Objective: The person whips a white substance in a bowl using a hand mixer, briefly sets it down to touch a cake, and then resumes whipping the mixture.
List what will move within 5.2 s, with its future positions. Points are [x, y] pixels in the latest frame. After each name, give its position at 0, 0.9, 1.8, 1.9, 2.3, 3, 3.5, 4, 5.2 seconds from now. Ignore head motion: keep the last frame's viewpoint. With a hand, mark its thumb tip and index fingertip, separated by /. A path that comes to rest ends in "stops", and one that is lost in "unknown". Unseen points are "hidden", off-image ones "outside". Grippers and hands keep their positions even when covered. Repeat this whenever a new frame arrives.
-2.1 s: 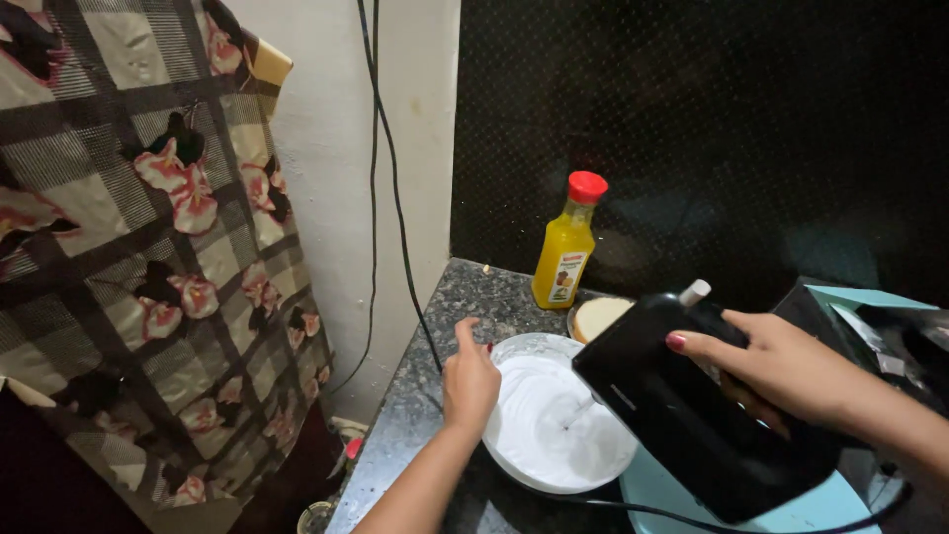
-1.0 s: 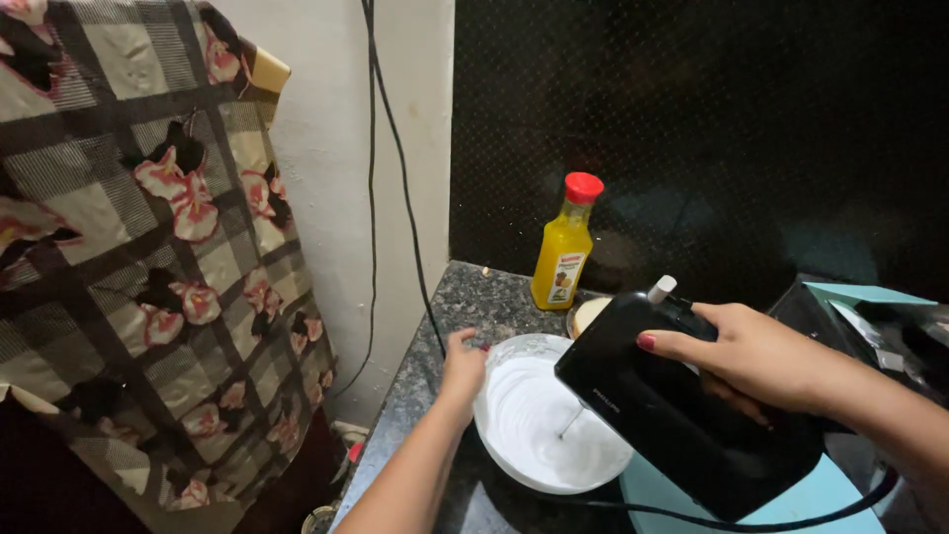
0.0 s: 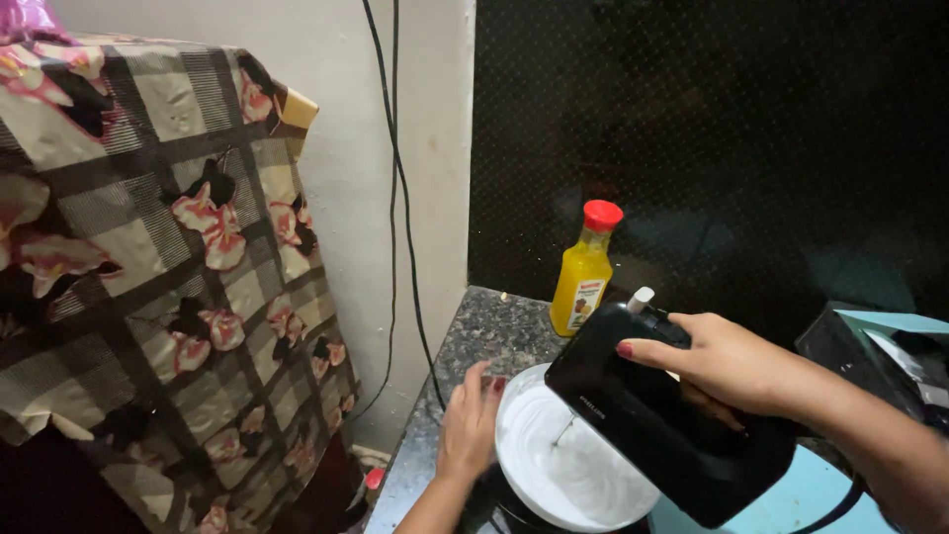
black electric hand mixer: [670, 409] [684, 412] [691, 425] [691, 425] [681, 421] [706, 428] [666, 396] [709, 410] [706, 419]
left hand: [491, 381]/[484, 364] [503, 347]/[520, 336] [475, 329]/[485, 329] [484, 325]/[509, 333] [500, 334]/[551, 372] [465, 344]/[471, 354] [505, 368]/[513, 356] [535, 506]/[494, 372] [529, 500]/[510, 358]
right hand: [620, 346]/[642, 356] [636, 346]/[665, 354] [643, 361]/[672, 375] [645, 362]/[675, 378] [635, 355]/[668, 372] [657, 371]/[683, 377] [612, 334]/[634, 346] [647, 344]/[682, 359] [672, 356]/[703, 367]

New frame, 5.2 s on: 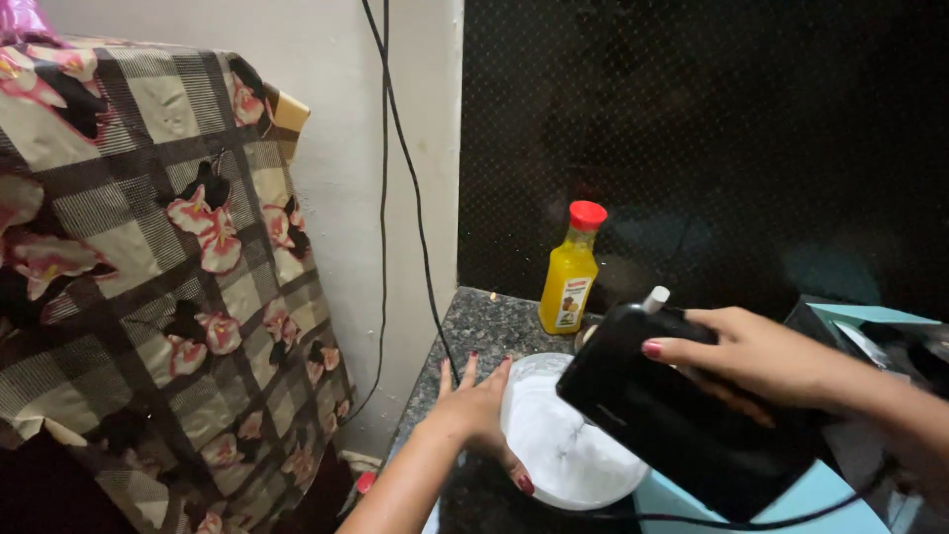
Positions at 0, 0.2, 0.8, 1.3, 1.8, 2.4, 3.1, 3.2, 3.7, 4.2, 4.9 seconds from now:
black electric hand mixer: [687, 408] [697, 402] [712, 418] [671, 394] [678, 418] [694, 402] [642, 397] [653, 403] [691, 409] [656, 379] [654, 395]
right hand: [654, 348]/[683, 359] [657, 353]/[682, 342] [674, 357]/[725, 389] [641, 334]/[678, 368] [642, 361]/[678, 359] [660, 333]/[684, 359] [597, 341]/[625, 350] [601, 346]/[632, 356] [649, 344]/[676, 359] [612, 318]/[646, 340] [612, 333]/[646, 362]

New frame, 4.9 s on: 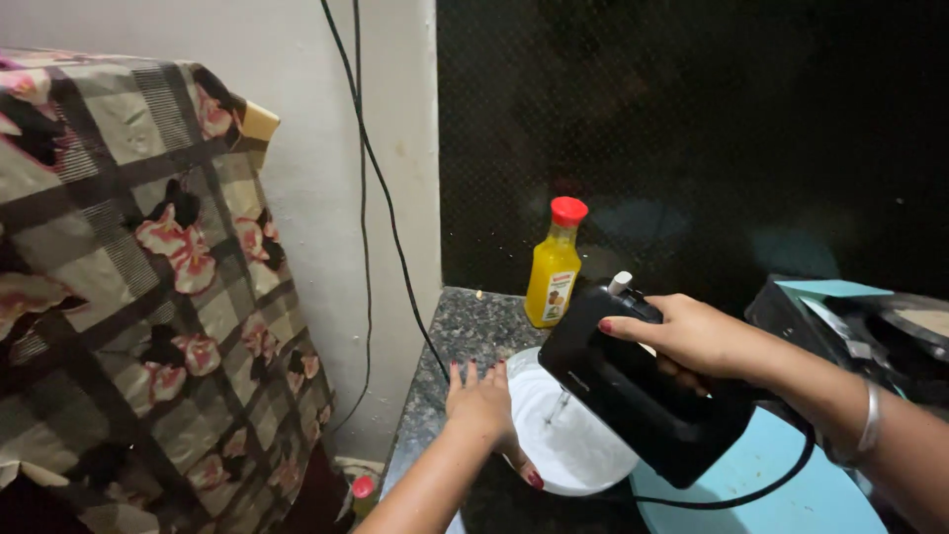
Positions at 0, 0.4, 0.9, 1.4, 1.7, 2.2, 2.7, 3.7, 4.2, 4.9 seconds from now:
black electric hand mixer: [648, 383] [657, 379] [700, 392] [682, 400] [684, 378] [700, 391] [676, 398] [663, 384] [625, 368] [667, 401]
left hand: [526, 483]/[495, 356] [538, 486]/[494, 358] [497, 446]/[505, 342] [508, 444]/[507, 383] [506, 438]/[511, 352] [509, 449]/[503, 349] [506, 452]/[499, 353] [509, 450]/[503, 355] stops
right hand: [603, 324]/[638, 350] [611, 326]/[654, 351] [646, 334]/[686, 361] [646, 337]/[676, 368] [646, 333]/[681, 346] [648, 332]/[694, 363] [643, 338]/[693, 374] [639, 328]/[642, 297] [610, 278]/[599, 276] [635, 316]/[639, 305]

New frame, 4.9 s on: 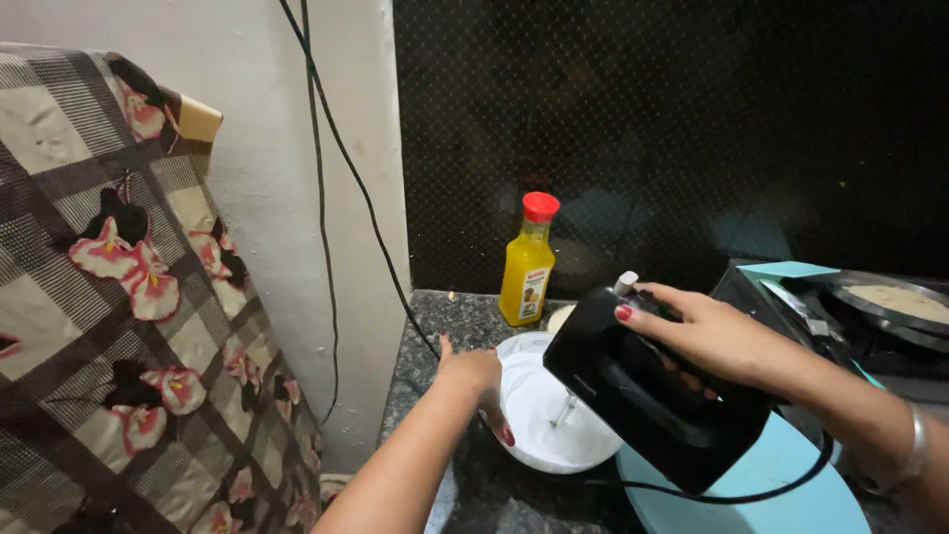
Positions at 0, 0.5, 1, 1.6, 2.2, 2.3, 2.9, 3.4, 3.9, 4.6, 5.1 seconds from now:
black electric hand mixer: [655, 386] [650, 362] [615, 343] [650, 370] [657, 352] [651, 349] [625, 355] [671, 376] [688, 382] [659, 376] [640, 365]
left hand: [504, 445]/[484, 350] [500, 448]/[480, 347] [499, 450]/[478, 346] [503, 444]/[479, 383] [504, 440]/[478, 341] [504, 442]/[480, 340] [507, 446]/[483, 345] [508, 440]/[482, 354] [485, 409]/[504, 330] [483, 351]/[477, 353] [488, 347]/[460, 339]
right hand: [620, 305]/[620, 293] [617, 288]/[627, 287] [582, 274]/[591, 273] [605, 301]/[611, 293] [630, 281]/[636, 287] [623, 277]/[631, 290] [586, 291]/[593, 281] [636, 307]/[639, 299] [660, 306]/[672, 320] [625, 298]/[649, 327] [633, 303]/[636, 320]

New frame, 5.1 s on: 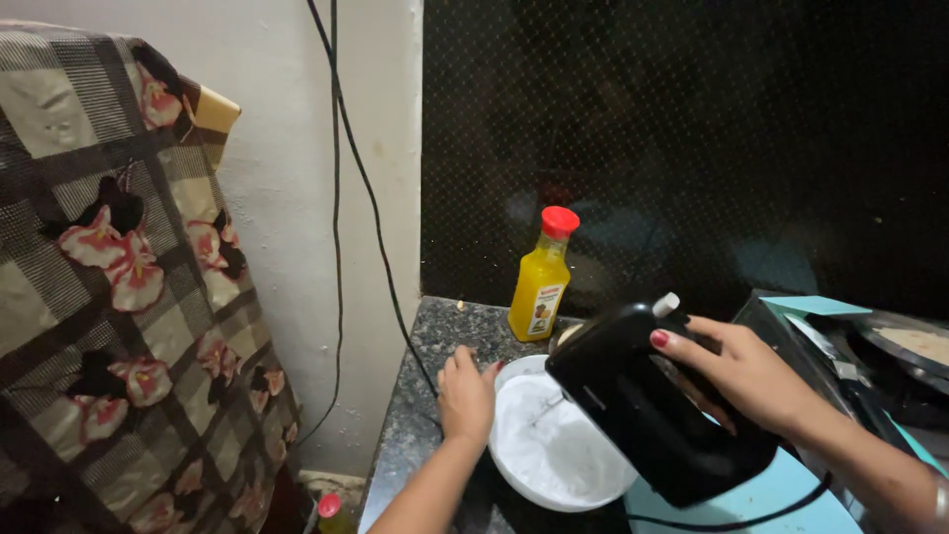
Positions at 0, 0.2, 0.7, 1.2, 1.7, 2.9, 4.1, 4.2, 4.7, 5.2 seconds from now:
black electric hand mixer: [661, 400] [696, 425] [665, 411] [661, 400] [648, 405] [647, 431] [642, 422] [623, 434] [638, 420] [612, 388]
left hand: [500, 365]/[471, 355] [499, 365]/[477, 352] [494, 367]/[491, 348] [494, 364]/[487, 349] [498, 366]/[482, 352] [673, 407]/[638, 334] [651, 384]/[640, 329] [628, 403]/[612, 339] [633, 372]/[624, 318] [621, 346]/[618, 298]
right hand: [658, 335]/[659, 352] [674, 342]/[683, 360] [636, 338]/[646, 343] [628, 321]/[644, 335] [607, 329]/[623, 327] [720, 330]/[681, 336] [664, 440]/[666, 424] stops

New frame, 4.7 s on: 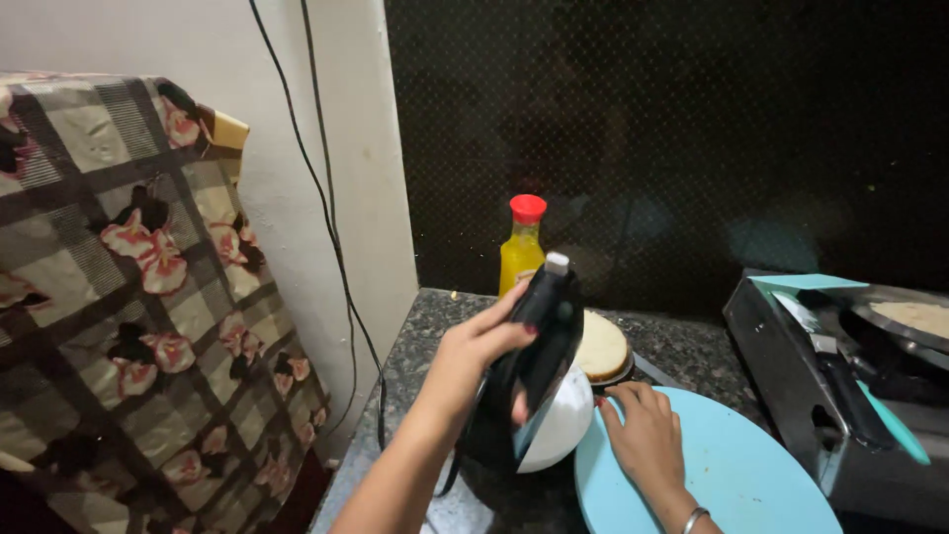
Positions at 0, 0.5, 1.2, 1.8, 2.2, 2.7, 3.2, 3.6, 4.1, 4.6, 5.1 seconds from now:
black electric hand mixer: [523, 371] [509, 345] [511, 348] [520, 351] [483, 346] [485, 359] [505, 376] [521, 366] [506, 356] [489, 360] [589, 361]
left hand: [510, 326]/[523, 284] [508, 305]/[524, 268] [504, 308]/[511, 272] [524, 305]/[531, 272] [472, 304]/[486, 270] [480, 329]/[498, 288] [498, 339]/[505, 295] [519, 324]/[527, 284] [506, 315]/[519, 279] [488, 314]/[487, 277] [545, 269]/[556, 272]
right hand: [603, 405]/[611, 394] [604, 404]/[612, 398] [600, 407]/[610, 395] [601, 407]/[609, 394] [600, 407]/[609, 393] [597, 405]/[608, 394] [598, 406]/[606, 393] [597, 406]/[605, 395] [598, 406]/[607, 394] [629, 360]/[621, 363] [567, 258]/[571, 305]

